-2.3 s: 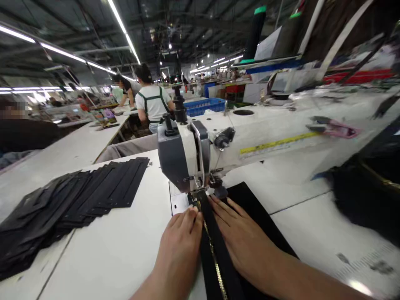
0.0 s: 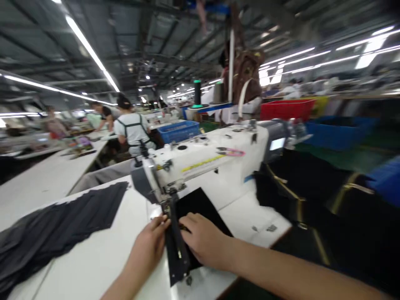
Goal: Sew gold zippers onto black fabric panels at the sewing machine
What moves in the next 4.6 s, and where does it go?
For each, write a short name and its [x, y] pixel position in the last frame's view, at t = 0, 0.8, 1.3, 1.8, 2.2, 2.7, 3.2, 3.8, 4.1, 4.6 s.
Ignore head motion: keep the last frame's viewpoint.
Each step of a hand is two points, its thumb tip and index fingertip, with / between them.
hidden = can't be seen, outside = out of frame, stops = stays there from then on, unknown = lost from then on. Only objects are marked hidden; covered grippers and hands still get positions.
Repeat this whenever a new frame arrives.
black fabric panel with gold zipper: [193, 229] [195, 233] [195, 227] [192, 217] [191, 211] [187, 220] [189, 217] [190, 216] [189, 213] [189, 208]
left hand: [159, 234]/[170, 226] [163, 242]/[173, 231] [164, 234]/[172, 227] [164, 223]/[170, 219] [161, 228]/[170, 221] [162, 231]/[168, 225] [165, 230]/[174, 224] [162, 239]/[173, 227] [165, 245]/[174, 237] [165, 234]/[173, 231]
right hand: [183, 245]/[178, 240] [187, 273]/[177, 279] [184, 260]/[177, 271] [180, 243]/[172, 249] [178, 238]/[172, 242] [172, 212]/[169, 216] [176, 212]/[175, 214] [177, 217]/[174, 217] [185, 247]/[172, 244] [182, 234]/[171, 236]

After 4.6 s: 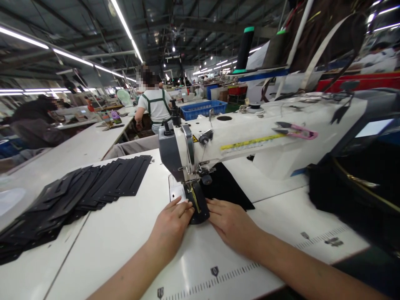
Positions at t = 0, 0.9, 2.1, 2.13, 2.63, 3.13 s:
black fabric panel with gold zipper: [217, 192] [217, 179] [214, 178] [215, 177] [216, 177] [228, 192]
left hand: [190, 214]/[197, 211] [188, 198]/[192, 197] [186, 198]/[191, 198] [186, 198]/[191, 198] [185, 196]/[189, 199] [209, 229]/[214, 214]
right hand: [209, 218]/[195, 217] [200, 196]/[193, 199] [202, 192]/[197, 197] [202, 192]/[197, 197] [201, 191]/[196, 195] [221, 218]/[218, 221]

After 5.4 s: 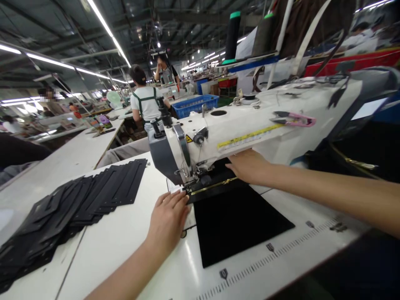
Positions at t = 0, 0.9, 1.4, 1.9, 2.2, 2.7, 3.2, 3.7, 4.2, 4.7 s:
black fabric panel with gold zipper: [234, 212] [234, 217] [231, 221] [229, 211] [228, 211] [227, 210] [212, 223] [217, 243] [213, 248] [224, 219]
left hand: [188, 207]/[192, 202] [187, 205]/[193, 201] [188, 203]/[192, 202] [189, 198]/[190, 201] [189, 196]/[191, 200] [187, 194]/[188, 199] [184, 224]/[192, 219] [188, 224]/[198, 222] [200, 210]/[200, 212] [187, 233]/[191, 239]
right hand: [225, 166]/[225, 163] [199, 202]/[199, 203] [201, 200]/[194, 196] [199, 197]/[194, 196] [199, 197]/[195, 197] [198, 196]/[193, 196] [221, 260]/[210, 226] [224, 224]/[229, 242] [215, 237]/[210, 234] [222, 186]/[221, 188]

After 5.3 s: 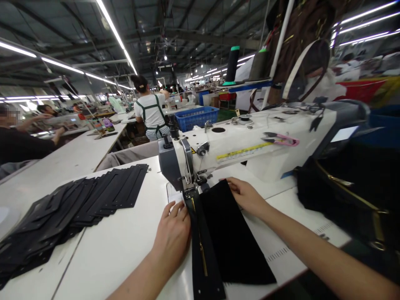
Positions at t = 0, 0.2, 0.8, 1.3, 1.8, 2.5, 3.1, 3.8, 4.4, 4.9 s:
black fabric panel with gold zipper: [225, 238] [225, 233] [225, 242] [227, 241] [227, 239] [223, 228] [221, 224] [220, 210] [213, 200] [212, 194]
left hand: [187, 223]/[194, 218] [187, 226]/[194, 218] [190, 222]/[193, 215] [191, 219]/[197, 211] [192, 219]/[197, 211] [188, 226]/[197, 214] [194, 240]/[202, 231] [190, 224]/[198, 218] [185, 208]/[191, 206] [187, 210]/[194, 208]
right hand: [224, 186]/[217, 184] [229, 183]/[225, 187] [206, 195]/[203, 196] [201, 208]/[193, 201] [202, 206]/[193, 201] [204, 231]/[203, 228] [208, 239]/[197, 218] [202, 220]/[192, 204] [195, 201]/[191, 199] [194, 200]/[190, 199]

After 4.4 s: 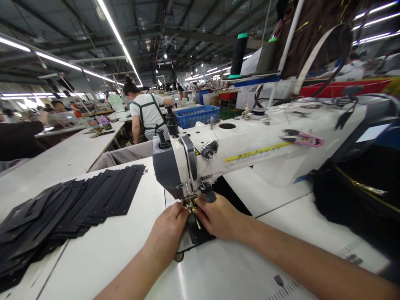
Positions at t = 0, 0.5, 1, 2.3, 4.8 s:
black fabric panel with gold zipper: [217, 208] [217, 201] [218, 202] [220, 197] [230, 226]
left hand: [185, 218]/[192, 215] [187, 222]/[195, 218] [187, 222]/[195, 219] [190, 219]/[194, 218] [168, 210]/[193, 221]
right hand: [197, 210]/[192, 207] [196, 208]/[190, 207] [196, 198]/[195, 202] [201, 219]/[192, 210] [206, 227]/[207, 235]

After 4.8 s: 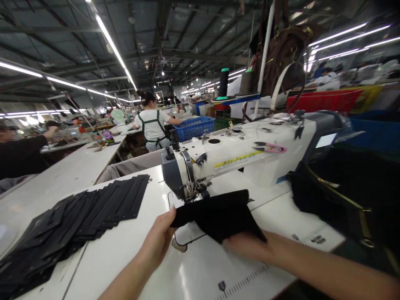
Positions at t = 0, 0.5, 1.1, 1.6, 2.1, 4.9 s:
black fabric panel with gold zipper: [222, 217] [224, 222] [218, 225] [226, 228] [225, 224] hidden
left hand: [174, 205]/[193, 216] [236, 264]/[238, 238] [187, 220]/[190, 215] [192, 217]/[194, 214] [191, 213]/[193, 211] unknown

